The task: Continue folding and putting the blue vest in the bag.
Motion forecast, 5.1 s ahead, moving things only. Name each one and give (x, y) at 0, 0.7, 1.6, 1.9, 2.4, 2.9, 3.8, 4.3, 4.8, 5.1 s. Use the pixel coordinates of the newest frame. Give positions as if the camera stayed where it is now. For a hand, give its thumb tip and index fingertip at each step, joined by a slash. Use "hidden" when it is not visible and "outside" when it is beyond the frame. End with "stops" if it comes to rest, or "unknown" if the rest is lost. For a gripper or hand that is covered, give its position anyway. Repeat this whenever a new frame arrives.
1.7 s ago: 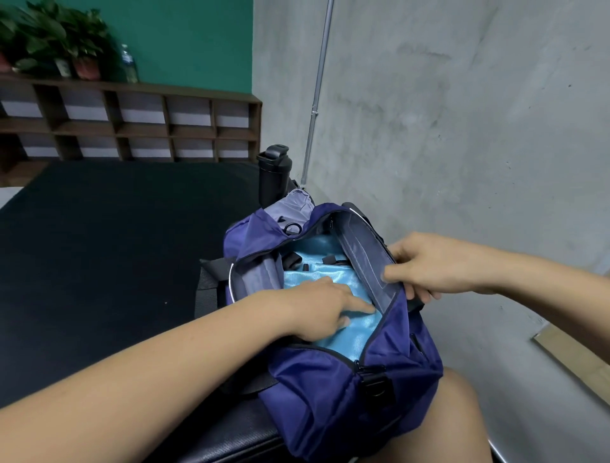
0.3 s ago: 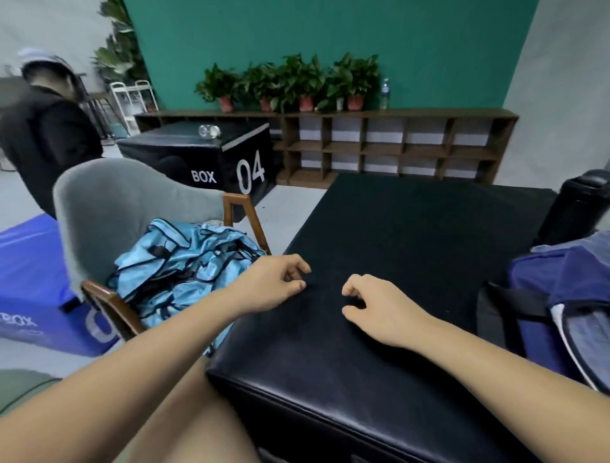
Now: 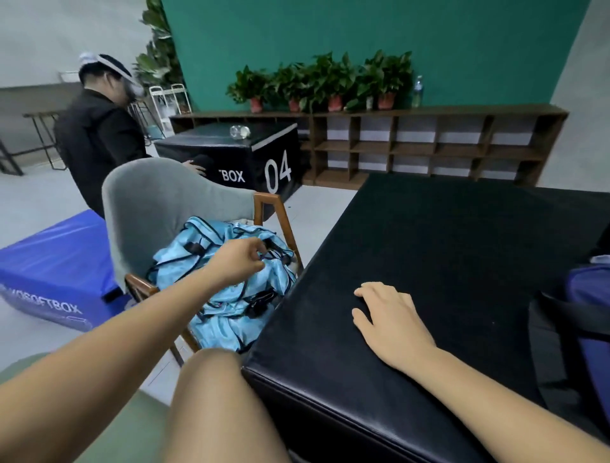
light blue vest with black trim: hidden (203, 246) (198, 243) (199, 231) (198, 191) (313, 149) outside outside outside outside
left hand: (261, 265)/(263, 254) (160, 259)/(162, 255) (165, 235)/(168, 238) (163, 189)/(166, 196) (165, 42)/(147, 35) outside outside outside outside (565, 365)/(525, 342)
right hand: (357, 307)/(356, 292) (360, 309)/(358, 293) (361, 310)/(359, 295) (362, 310)/(360, 292) (364, 335)/(366, 307) (379, 344)/(382, 249) outside unknown

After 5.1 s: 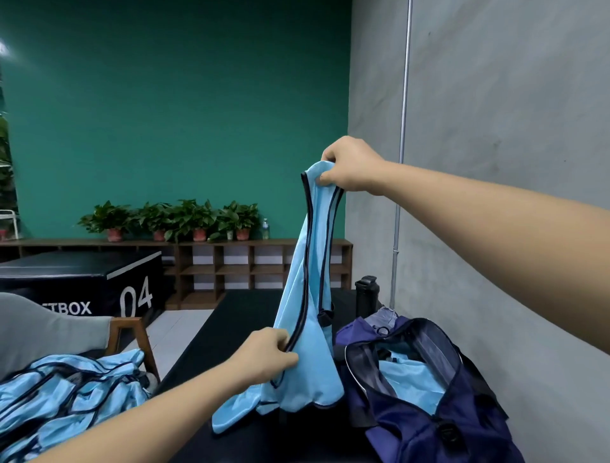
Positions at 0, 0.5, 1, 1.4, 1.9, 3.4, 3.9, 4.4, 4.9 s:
light blue vest with black trim: (303, 310) (278, 302) (259, 265) (246, 250) (250, 299) (246, 414) (245, 412) (240, 410) (246, 408)
left hand: (290, 360)/(275, 355) (192, 252)/(189, 261) (149, 133)/(145, 141) (123, 50)/(115, 56) (166, 144)/(158, 154) (211, 308)/(205, 311) (214, 310)/(205, 309) (212, 338)/(215, 332) (172, 391)/(187, 383)
right hand: (326, 180)/(336, 179) (353, 164)/(353, 166) (371, 109)/(369, 115) (376, 52)/(376, 62) (346, 144)/(346, 151) (301, 301)/(299, 305) (302, 305)/(303, 306) (286, 332)/(285, 322) (310, 387)/(307, 378)

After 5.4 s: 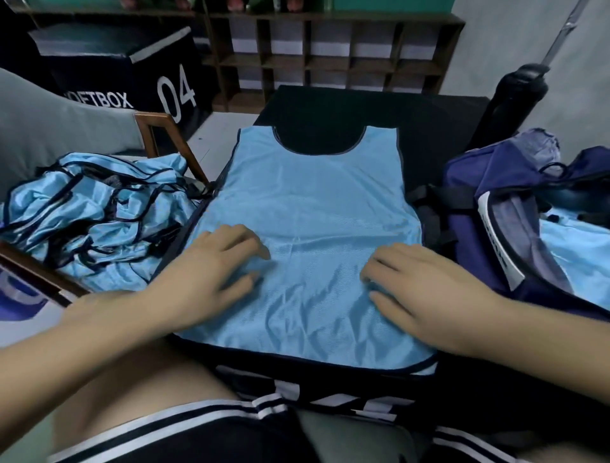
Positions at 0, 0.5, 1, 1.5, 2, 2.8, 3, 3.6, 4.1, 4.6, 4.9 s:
light blue vest with black trim: (307, 248) (307, 247) (308, 241) (310, 228) (313, 212) (311, 228) (304, 230) (314, 193) (320, 200) (315, 201) (315, 196)
left hand: (257, 275)/(264, 259) (309, 376)/(336, 308) (301, 360)/(325, 310) (242, 314)/(249, 297) (201, 255)/(211, 242) (154, 188)/(157, 190) (182, 175)/(190, 174) (238, 119)/(232, 129) (258, 138)/(254, 139) (258, 140)/(251, 144) (251, 144)/(248, 141)
right hand: (373, 293)/(373, 284) (404, 388)/(378, 329) (399, 339)/(402, 332) (413, 319)/(409, 316) (421, 261)/(417, 263) (457, 204)/(456, 211) (443, 192)/(447, 202) (417, 124)/(428, 134) (415, 142)/(409, 146) (405, 136)/(400, 139) (404, 131)/(398, 134)

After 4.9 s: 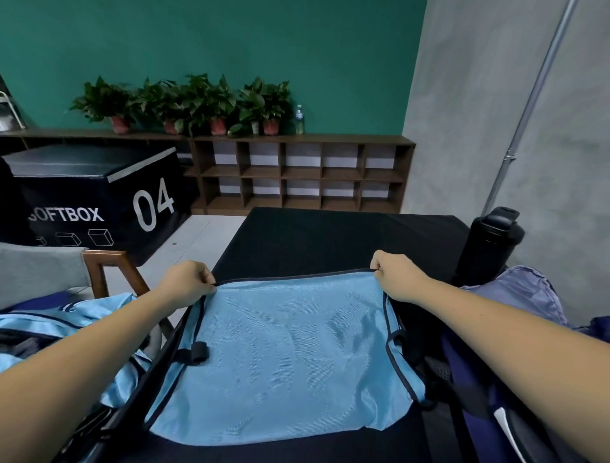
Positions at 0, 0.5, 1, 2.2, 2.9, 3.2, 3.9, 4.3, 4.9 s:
light blue vest with black trim: (289, 355) (283, 310) (252, 225) (257, 365) outside outside outside outside outside
left hand: (212, 291)/(209, 289) (178, 233)/(172, 227) (28, 113)/(20, 83) outside outside outside outside outside (189, 450)/(200, 410)
right hand: (385, 270)/(378, 275) (397, 226)/(392, 223) (442, 125)/(433, 124) (410, 293)/(385, 303) outside outside outside outside (242, 383)/(254, 357)

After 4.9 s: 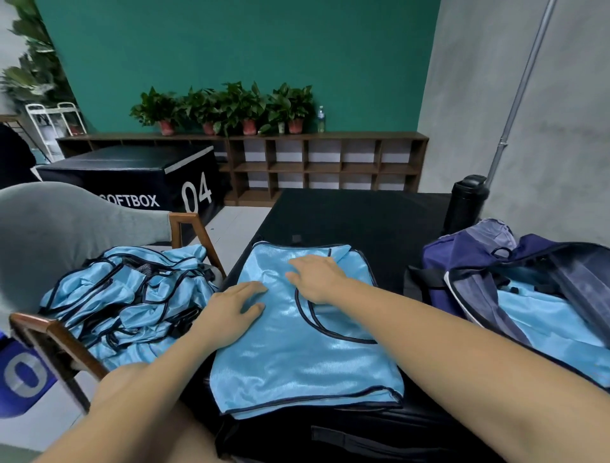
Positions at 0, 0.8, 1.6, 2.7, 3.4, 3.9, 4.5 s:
light blue vest with black trim: (303, 329) (306, 327) (304, 324) (305, 332) (298, 326) (292, 326) (286, 325)
left hand: (263, 304)/(266, 289) (262, 316)/(267, 303) (271, 423)/(294, 369) (246, 294)/(243, 294) (275, 320)/(279, 313) (283, 312)/(285, 282) (237, 312)/(217, 309)
right hand: (292, 272)/(297, 266) (365, 288)/(375, 287) (375, 401)/(382, 393) (368, 282)/(376, 288) (316, 302)/(317, 305) (301, 312)/(299, 283) (303, 308)/(304, 282)

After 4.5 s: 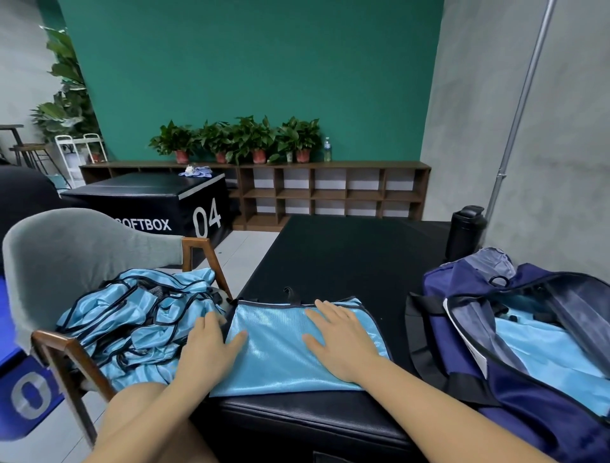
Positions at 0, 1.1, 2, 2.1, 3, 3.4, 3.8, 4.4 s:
light blue vest with black trim: (291, 348) (314, 364) (326, 358) (325, 358) (325, 372) (323, 358) (324, 357) (327, 353)
left hand: (244, 335)/(225, 331) (291, 296)/(303, 291) (312, 455)/(317, 401) (297, 447)/(312, 399) (282, 363)/(282, 367) (288, 325)/(266, 342) (297, 331)/(283, 320) (294, 338)/(290, 335)
right hand: (307, 332)/(308, 306) (366, 396)/(359, 353) (356, 437)/(349, 385) (360, 446)/(349, 391) (369, 360)/(372, 353) (361, 329)/(364, 315) (363, 336)/(364, 322) (383, 428)/(368, 409)

